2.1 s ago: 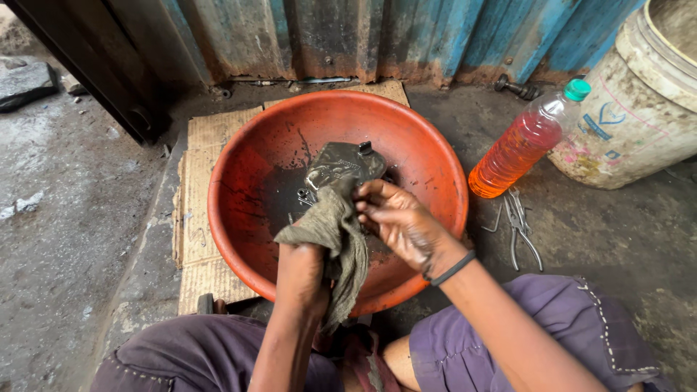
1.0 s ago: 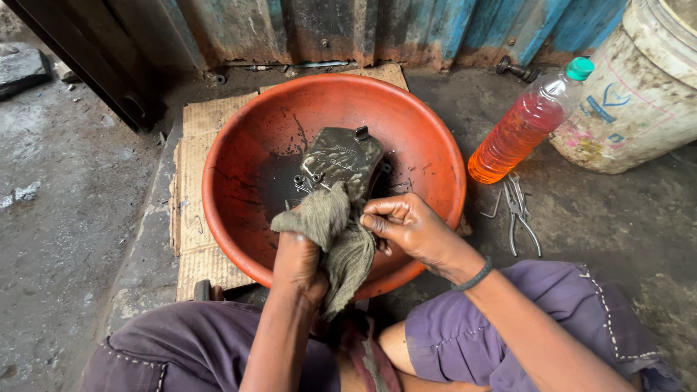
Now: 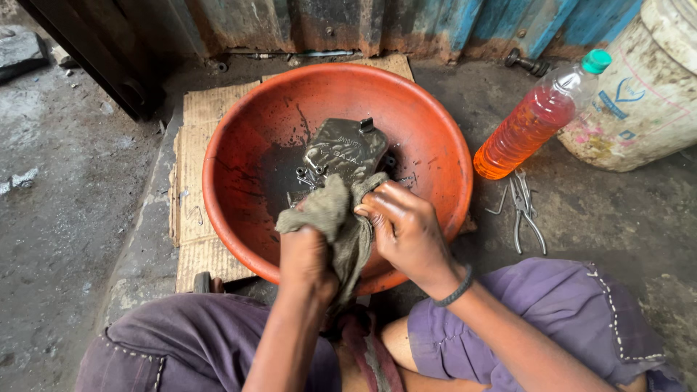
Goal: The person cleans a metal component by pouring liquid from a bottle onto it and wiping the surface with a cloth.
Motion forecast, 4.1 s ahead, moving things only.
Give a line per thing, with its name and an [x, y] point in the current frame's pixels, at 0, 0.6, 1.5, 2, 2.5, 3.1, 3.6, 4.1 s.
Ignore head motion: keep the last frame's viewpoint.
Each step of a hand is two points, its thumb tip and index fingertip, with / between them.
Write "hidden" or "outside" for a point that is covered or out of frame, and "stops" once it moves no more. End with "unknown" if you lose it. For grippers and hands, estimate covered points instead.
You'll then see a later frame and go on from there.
grey-green rag: [338, 221] [342, 216] [347, 229] [339, 227] [342, 229] [338, 217] [361, 222] [379, 256]
left hand: [333, 206]/[338, 190] [330, 226]/[339, 198] [341, 215]/[348, 201] [307, 209]/[335, 200] [332, 213]/[343, 197] [340, 211]/[349, 207] [366, 235]/[373, 203] [373, 222]/[390, 252]
right hand: [367, 211]/[365, 204] [390, 192]/[380, 194] [383, 190]/[372, 191] [394, 186]/[383, 191] [384, 187]/[375, 188] [364, 222]/[358, 210] [489, 162]/[481, 158] [463, 182]/[467, 187]

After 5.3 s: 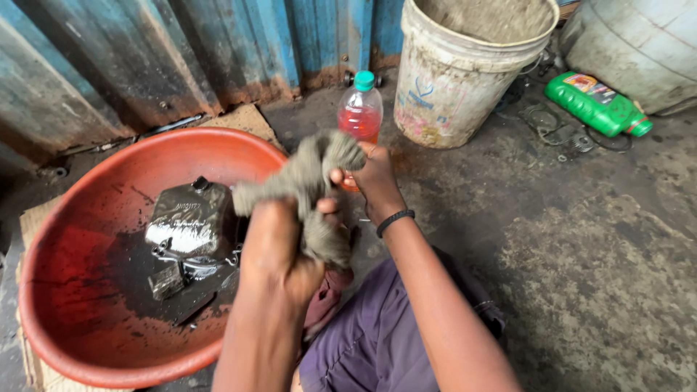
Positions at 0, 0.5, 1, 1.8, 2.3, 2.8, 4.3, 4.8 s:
grey-green rag: [310, 185] [313, 64] [202, 189] outside [56, 344] [68, 340] outside outside
maroon cloth: [325, 299] [376, 221] [283, 329] outside [177, 365] [177, 372] outside outside
left hand: [316, 162]/[327, 147] [303, 24]/[321, 18] [198, 197]/[199, 214] outside [41, 355]/[45, 333] [74, 333]/[59, 330] outside outside
right hand: [352, 154]/[341, 159] [356, 160]/[345, 160] [310, 189]/[316, 195] [334, 199]/[342, 201] [338, 215]/[352, 224] [337, 214]/[354, 220] [295, 195]/[298, 195] [250, 206]/[233, 198]

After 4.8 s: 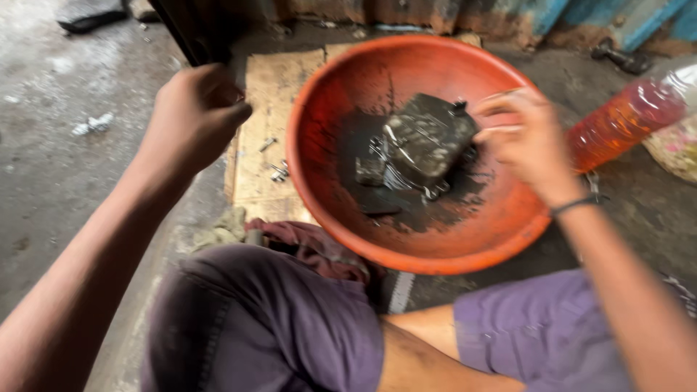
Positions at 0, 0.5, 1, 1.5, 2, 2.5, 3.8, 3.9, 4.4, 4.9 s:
small rectangular scrub brush: [369, 171] hidden hidden hidden [373, 148] [411, 137] [406, 113] [403, 124] [401, 111] [402, 108]
metal engine cover: [429, 137] [429, 137] [429, 137] [429, 137] [416, 130] [421, 121] [425, 120] [429, 121] [422, 120] [424, 110]
left hand: [244, 113]/[236, 108] [358, 165]/[342, 150] [348, 171]/[344, 152] [371, 179]/[366, 176] [374, 153]/[361, 152] [399, 143]/[403, 128] [384, 118]/[399, 108] [382, 125]/[391, 112] [391, 107]/[393, 98] [386, 118]/[396, 100]
right hand: [498, 134]/[487, 118] [464, 145]/[469, 129] [449, 142]/[459, 125] [432, 154]/[454, 115] [451, 142]/[465, 119] [411, 170]/[456, 83] [423, 166]/[472, 90] [419, 164]/[472, 86] [418, 161]/[468, 87] [422, 157]/[473, 78]

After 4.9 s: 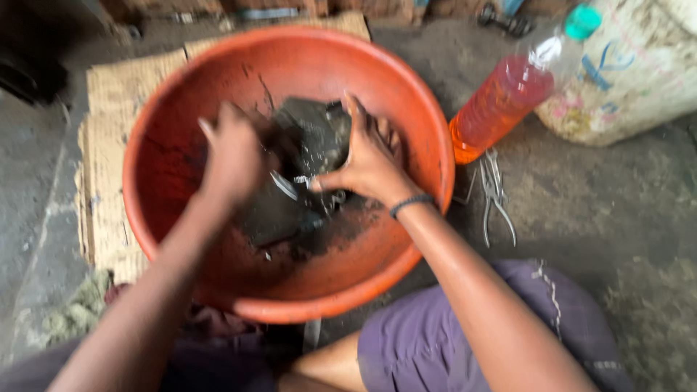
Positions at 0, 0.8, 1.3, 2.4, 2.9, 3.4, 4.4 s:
plastic bottle of orange liquid: [516, 89] [516, 89] [516, 89] [371, 32] outside outside [133, 30]
small rectangular scrub brush: [281, 147] [276, 209] stops
metal engine cover: [313, 139] [309, 161] stops
left hand: [269, 159]/[276, 136] [235, 155]/[231, 141] [542, 131]/[616, 115] [376, 12]/[380, 23] [239, 58]/[208, 12] [230, 80]/[180, 24] [250, 90]/[193, 32]
right hand: [321, 194]/[355, 98] [350, 141]/[402, 98] [347, 138]/[367, 115] [353, 126]/[362, 127] [323, 154]/[327, 146] [309, 157]/[325, 153] [329, 143]/[344, 141]

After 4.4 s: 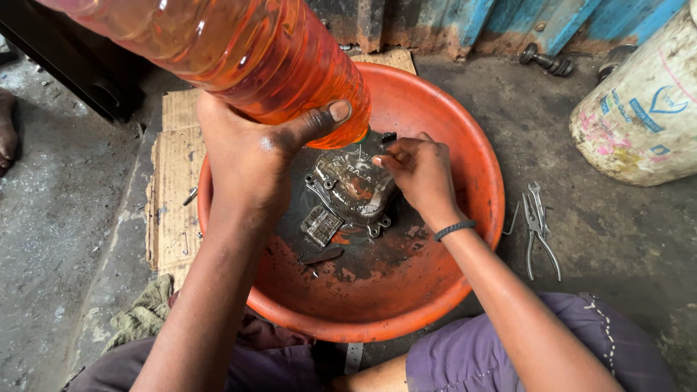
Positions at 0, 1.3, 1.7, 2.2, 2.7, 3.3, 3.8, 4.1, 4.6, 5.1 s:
plastic bottle of orange liquid: [234, 49] [252, 49] [283, 59] [258, 50] [279, 59] [277, 63] [260, 64] [261, 67] [263, 66] [257, 61]
left hand: [341, 113]/[294, 54] [351, 113]/[305, 57] [371, 122]/[332, 68] [361, 105]/[314, 55] [387, 119]/[348, 79] [378, 126]/[307, 70] [379, 133]/[302, 64] [387, 145]/[335, 79] [386, 137]/[311, 60] [384, 137]/[320, 69]
right hand: [379, 161]/[394, 160] [371, 193]/[357, 180] [409, 153]/[412, 149] [374, 184]/[376, 156] [444, 147]/[439, 115] [393, 158]/[403, 138] [388, 167]/[405, 159] [404, 144]/[404, 139] [388, 166]/[385, 152] [393, 154]/[384, 143]

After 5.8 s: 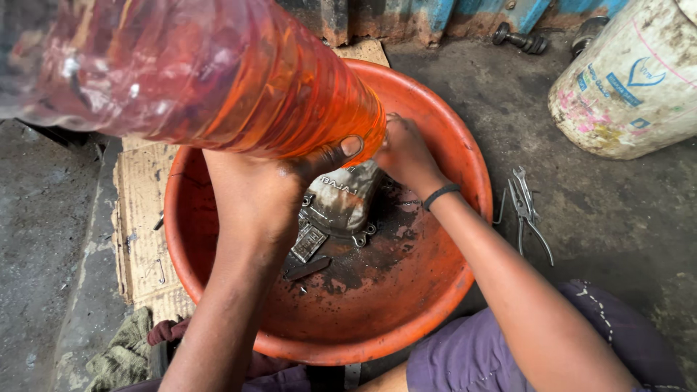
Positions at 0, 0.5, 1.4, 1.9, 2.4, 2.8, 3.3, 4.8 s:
plastic bottle of orange liquid: [202, 76] [203, 77] [215, 78] [222, 81] [225, 88] [229, 85] [229, 83] [204, 78]
left hand: [352, 147]/[309, 90] [347, 146]/[309, 92] [347, 144]/[307, 93] [346, 142]/[300, 86] [354, 139]/[302, 88] [357, 139]/[308, 86] [353, 138]/[307, 84] [342, 140]/[295, 91]
right hand: [358, 144]/[355, 123] [371, 148]/[356, 132] [363, 162]/[353, 139] [377, 136]/[366, 132] [365, 146]/[365, 137] [365, 137]/[362, 140] [361, 144]/[357, 144] [356, 162]/[336, 136]

